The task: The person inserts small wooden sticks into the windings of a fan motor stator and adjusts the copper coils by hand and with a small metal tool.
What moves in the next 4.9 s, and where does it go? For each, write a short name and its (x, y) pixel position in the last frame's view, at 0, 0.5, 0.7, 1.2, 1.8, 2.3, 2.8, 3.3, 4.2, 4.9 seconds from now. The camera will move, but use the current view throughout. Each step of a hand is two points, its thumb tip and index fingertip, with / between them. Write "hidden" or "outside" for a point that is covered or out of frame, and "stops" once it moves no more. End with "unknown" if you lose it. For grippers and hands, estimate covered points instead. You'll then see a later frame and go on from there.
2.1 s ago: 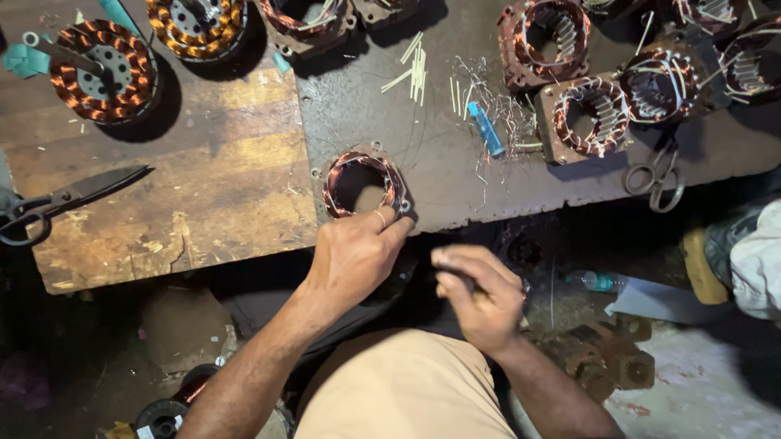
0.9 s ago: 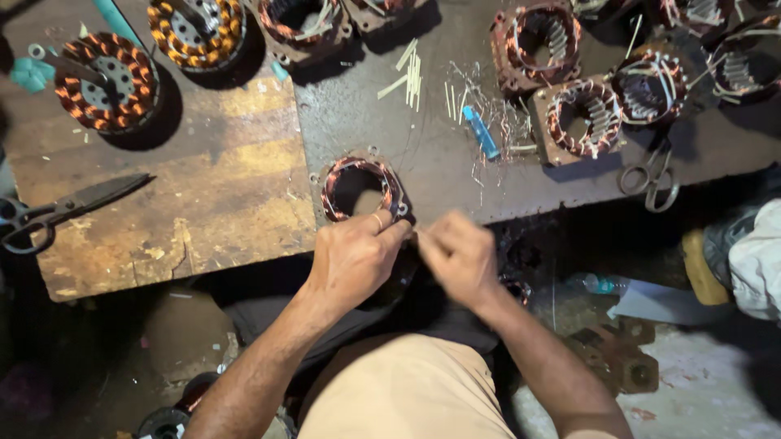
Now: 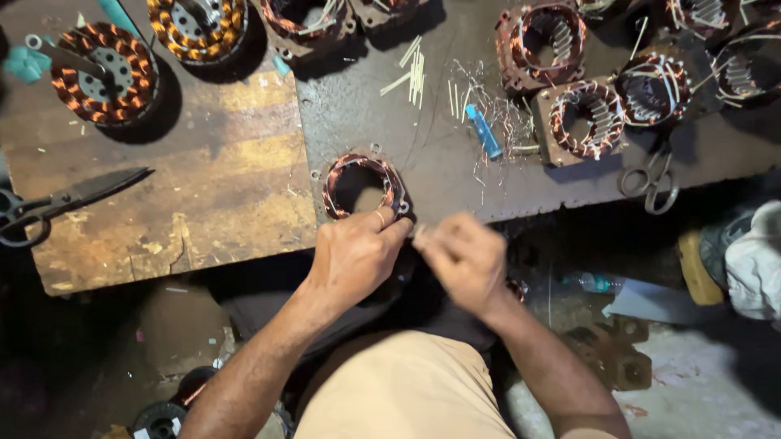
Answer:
smaller grey metal scissors: (653, 173) (653, 173) (653, 173) (653, 173) (653, 173) (655, 175) (539, 270) (425, 286) (656, 188) (637, 189)
left hand: (399, 233)/(405, 225) (399, 234)/(404, 226) (399, 231)/(403, 222) (399, 234)/(405, 224) (402, 236)/(408, 223) (397, 234)/(404, 218) (403, 230)/(404, 222) (401, 232)/(401, 223) (447, 329)/(447, 316) (402, 305)/(326, 239)
right hand: (422, 241)/(429, 238) (422, 243)/(423, 235) (460, 208)/(471, 174) (421, 234)/(424, 224) (425, 237)/(430, 226) (640, 189)/(660, 181) (498, 287)/(500, 286) (400, 315)/(428, 304) (634, 196)/(669, 177) (388, 151)/(375, 143)

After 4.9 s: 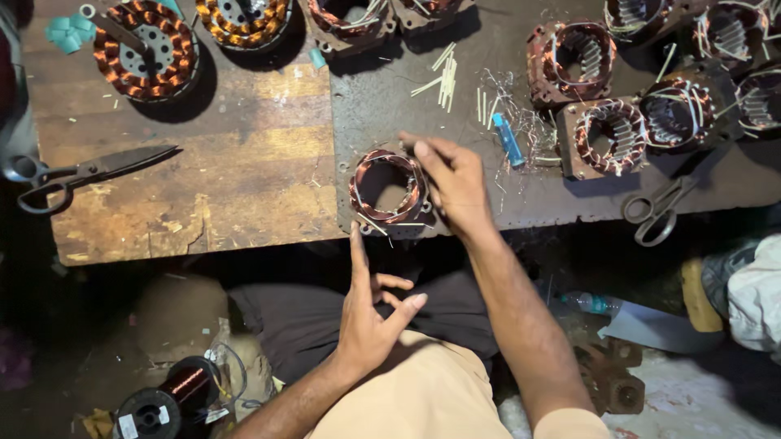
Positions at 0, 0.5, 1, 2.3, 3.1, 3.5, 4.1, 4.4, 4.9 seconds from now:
small stator with copper windings: (387, 188) (386, 191) (387, 194) (368, 190) stops
small pale stick: hidden hidden hidden hidden (493, 245) (509, 295) (509, 302) (500, 301) (450, 275)
left hand: (420, 300)/(349, 229) (383, 247)/(345, 138) (326, 138)/(349, 127) (430, 415)/(452, 406) (425, 260)/(425, 248) (446, 280)/(449, 268) (444, 288)/(445, 275) (445, 289)/(446, 277) (427, 275)/(425, 255)
right hand: (419, 148)/(404, 140) (448, 224)/(439, 215) (447, 224)/(440, 217) (457, 74)/(467, 69) (496, 238)/(522, 221) (509, 290)/(551, 285) (507, 294)/(548, 289) (499, 294)/(534, 284) (461, 275)/(489, 248)

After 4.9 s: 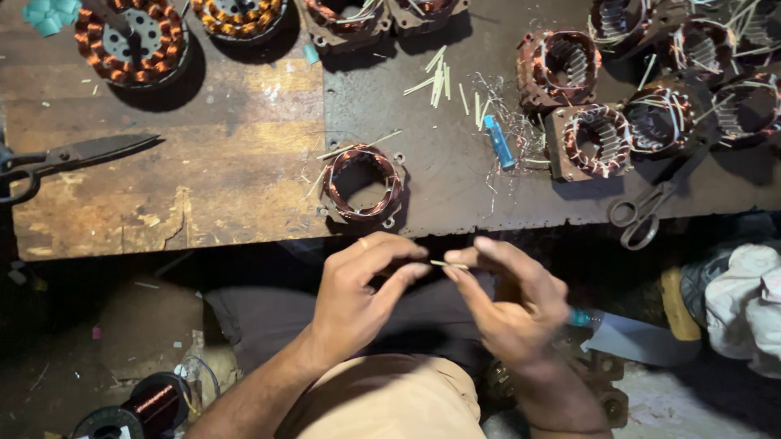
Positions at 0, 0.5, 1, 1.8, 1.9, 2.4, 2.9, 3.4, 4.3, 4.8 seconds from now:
small pale stick: (449, 265) (378, 235) (361, 239) hidden hidden hidden hidden hidden hidden hidden
left hand: (423, 268)/(422, 246) (416, 334)/(425, 316) (346, 253)/(339, 231) (396, 221)/(403, 198) (395, 220)/(405, 192) (394, 218)/(403, 206) (396, 218)/(404, 201) (388, 222)/(403, 203) stops
right hand: (458, 269)/(488, 238) (395, 239)/(396, 228) (415, 221)/(419, 199) (434, 183)/(431, 164) (434, 196)/(437, 186) (501, 244)/(507, 245) (424, 222)/(428, 212) (446, 228)/(452, 219) (429, 219)/(434, 211) (427, 209)/(430, 199)

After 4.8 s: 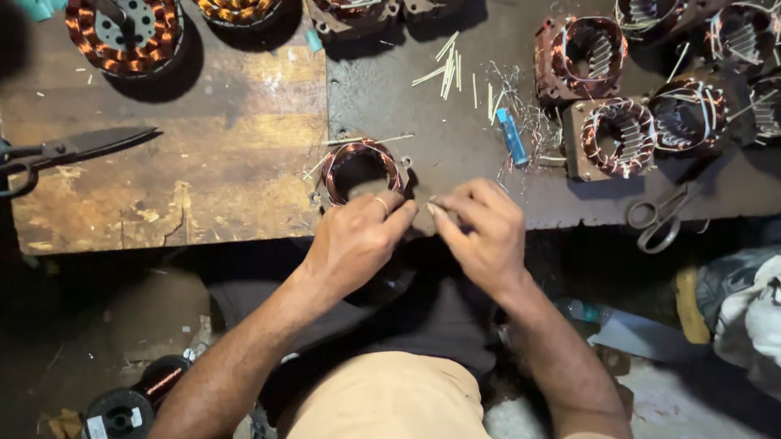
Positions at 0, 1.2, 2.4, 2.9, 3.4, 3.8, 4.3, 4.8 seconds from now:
left hand: (396, 229)/(410, 210) (401, 226)/(413, 211) (405, 225)/(413, 210) (408, 226)/(417, 212) (404, 223)/(415, 210) (408, 224)/(418, 206) (405, 216)/(416, 203) (407, 216)/(417, 203)
right hand: (437, 212)/(440, 202) (436, 209)/(443, 201) (435, 210)/(439, 201) (432, 220)/(439, 214) (501, 226)/(506, 218) (433, 228)/(438, 217) (432, 227)/(442, 222) (437, 206)/(441, 197)

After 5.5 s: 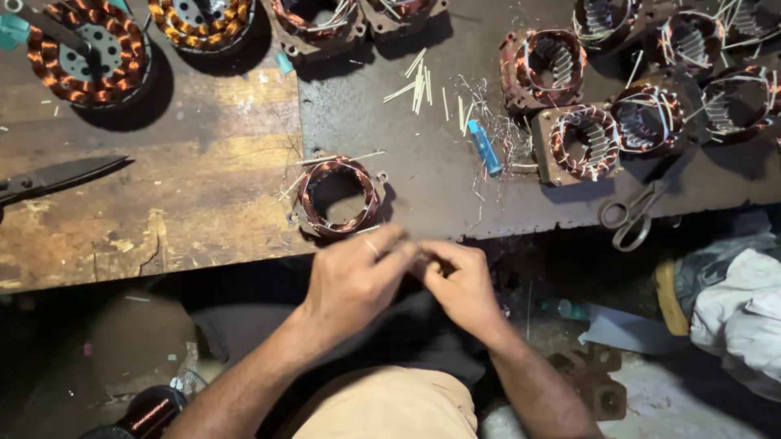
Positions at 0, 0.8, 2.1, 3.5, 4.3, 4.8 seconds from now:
small pale stick: hidden hidden (463, 289) (371, 238) (370, 248) hidden
left hand: (401, 262)/(413, 245) (386, 287)/(405, 262) (427, 285)/(424, 262) (380, 260)/(382, 247) (377, 271)/(380, 259) (345, 275)/(308, 229)
right hand: (415, 264)/(416, 245) (440, 105)/(448, 102) (468, 291)/(482, 285) (428, 288)/(428, 280) (428, 242)/(428, 234) (408, 223)/(396, 207)

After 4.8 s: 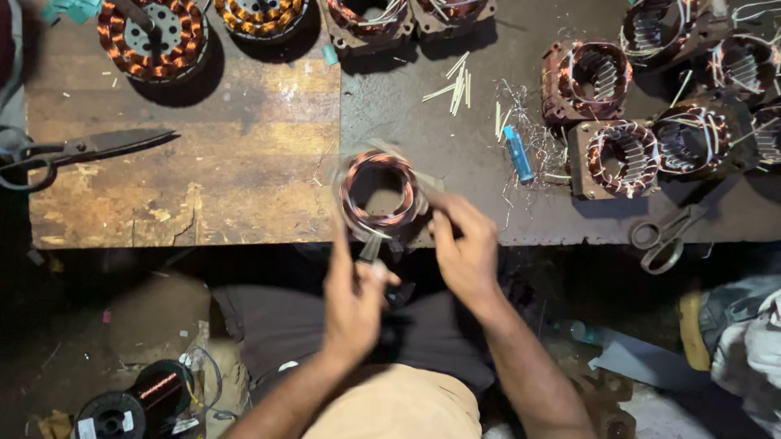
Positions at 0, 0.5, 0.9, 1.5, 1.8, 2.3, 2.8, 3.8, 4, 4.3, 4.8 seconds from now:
small pale stick: hidden hidden hidden hidden hidden hidden (490, 116) (498, 315) (496, 295) (450, 263) (394, 225)
left hand: (371, 263)/(339, 214) (360, 249)/(334, 202) (346, 224)/(326, 177) (394, 255)/(397, 236) (407, 256)/(418, 247) (392, 280)/(386, 270) (409, 250)/(408, 236) (448, 285)/(449, 274) (436, 268)/(431, 241) (441, 297)/(443, 258) (350, 294)/(360, 271)
right hand: (437, 218)/(426, 202) (436, 217)/(429, 184) (400, 267)/(398, 240) (413, 270)/(417, 258) (581, 202)/(579, 210) (472, 90)/(477, 83) (493, 132)/(503, 126) (496, 309)/(515, 304) (497, 291)/(513, 286) (449, 265)/(457, 250) (465, 201)/(465, 189)

